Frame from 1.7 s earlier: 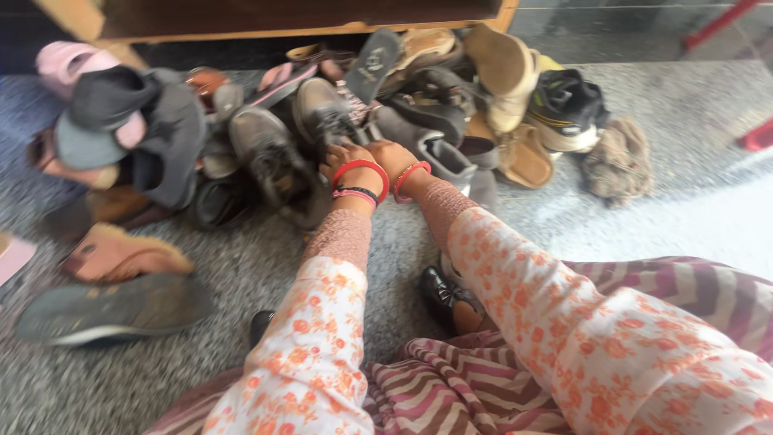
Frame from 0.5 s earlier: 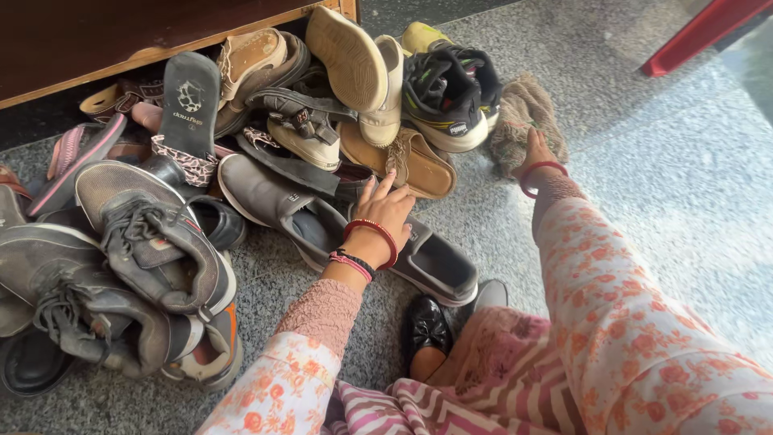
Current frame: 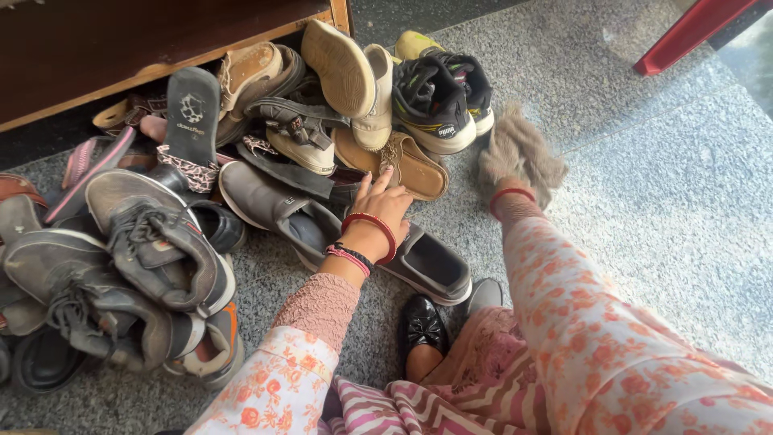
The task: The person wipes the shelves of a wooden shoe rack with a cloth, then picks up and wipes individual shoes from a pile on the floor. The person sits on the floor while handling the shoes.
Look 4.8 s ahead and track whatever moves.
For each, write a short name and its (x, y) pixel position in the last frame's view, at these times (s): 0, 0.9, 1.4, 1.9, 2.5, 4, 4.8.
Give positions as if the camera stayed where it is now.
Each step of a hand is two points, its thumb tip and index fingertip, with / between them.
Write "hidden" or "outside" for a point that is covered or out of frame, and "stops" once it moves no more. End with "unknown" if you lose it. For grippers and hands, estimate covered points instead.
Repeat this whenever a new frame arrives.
beige knitted cloth: (522, 155) (166, 112) outside (11, 163) (223, 217) (137, 187) (209, 296)
grey-brown lace-up sneaker: (94, 302) (94, 302) (94, 302) (94, 302) (97, 318) (98, 309) (108, 298)
left hand: (403, 222)/(406, 204) (247, 156)/(178, 109) outside (155, 290)/(31, 304) (182, 310)/(106, 306) (178, 312)/(118, 294) (187, 305)/(126, 284)
right hand: (493, 176)/(502, 151) (224, 41)/(202, 25) (48, 251)/outside (55, 94)/(36, 44) (260, 216)/(255, 206) (150, 158)/(142, 125) (214, 252)/(192, 246)

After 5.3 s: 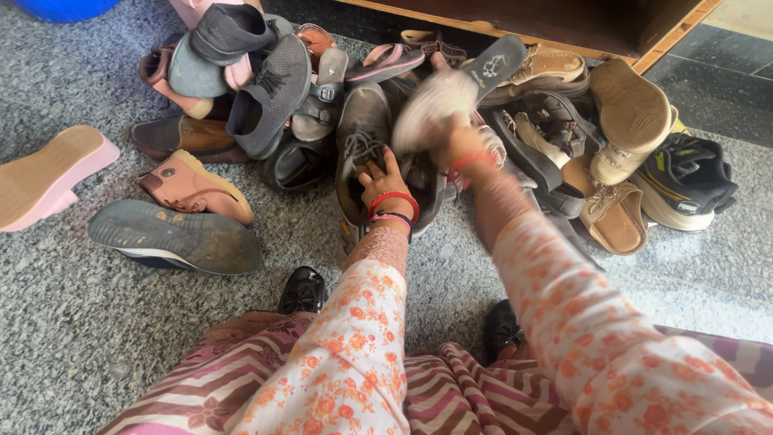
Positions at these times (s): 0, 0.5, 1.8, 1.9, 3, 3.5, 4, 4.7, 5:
beige knitted cloth: (432, 111) (475, 191) (455, 126) (462, 134) (441, 133) (539, 69) (475, 116) (516, 107) (460, 42)
grey-brown lace-up sneaker: (362, 145) (367, 148) (397, 132) (397, 130) (383, 136) (411, 136) (409, 136) (411, 135) (416, 135)
grey-brown lace-up sneaker: (422, 175) (422, 175) (438, 189) (433, 189) (425, 192) (428, 192) stops
left hand: (394, 186)/(384, 148) (393, 183)/(387, 149) (399, 166)/(397, 153) (398, 164)/(396, 153) (392, 171)/(392, 160) stops
right hand: (437, 145)/(437, 117) (480, 178)/(459, 158) (475, 160)/(450, 143) (481, 167)/(458, 153) (475, 160)/(454, 143) (580, 42)/(573, 12) (487, 144)/(488, 108) (545, 85)/(542, 56) (487, 63)/(491, 45)

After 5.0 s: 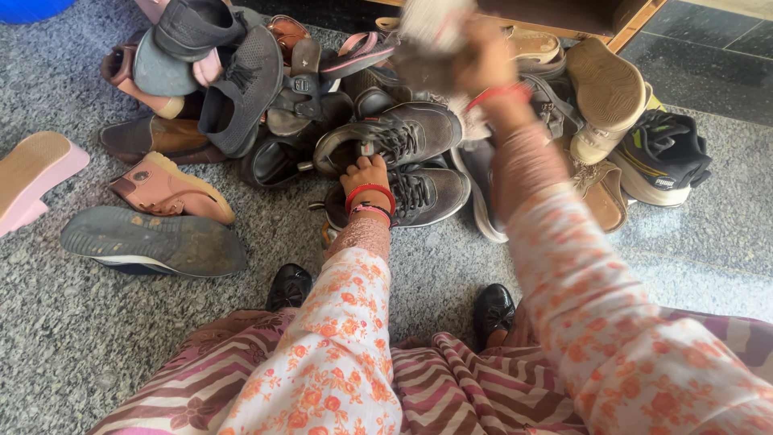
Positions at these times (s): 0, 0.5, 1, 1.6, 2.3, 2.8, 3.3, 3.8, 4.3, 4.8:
beige knitted cloth: (432, 42) (432, 153) (521, 99) (429, 145) (434, 142) (437, 140) (511, 79) (372, 124) (506, 99) (430, 108)
grey-brown lace-up sneaker: (390, 138) (363, 140) (389, 141) (366, 144) (388, 142) (368, 142) (387, 141) (343, 148) (385, 137) (372, 142)
right hand: (460, 63)/(464, 44) (450, 179)/(449, 161) (527, 66)/(530, 49) (458, 178)/(443, 164) unknown

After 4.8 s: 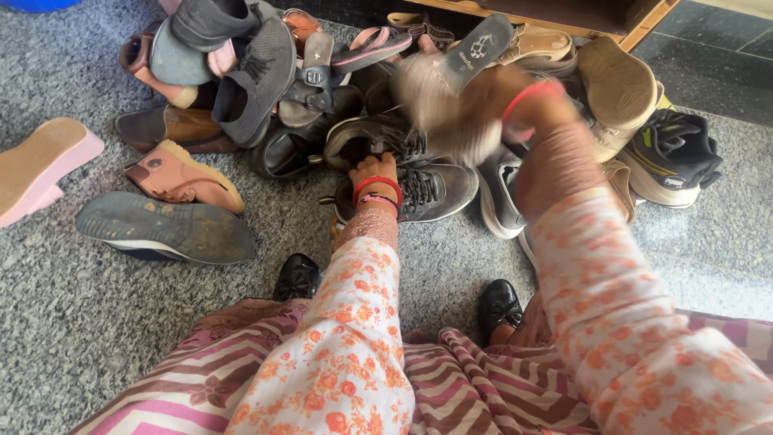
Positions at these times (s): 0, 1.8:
beige knitted cloth: (444, 106) (548, 43)
grey-brown lace-up sneaker: (384, 139) (405, 111)
grey-brown lace-up sneaker: (419, 192) (459, 135)
left hand: (388, 176)/(384, 162) (411, 147)/(401, 141)
right hand: (500, 121)/(485, 99) (590, 14)/outside

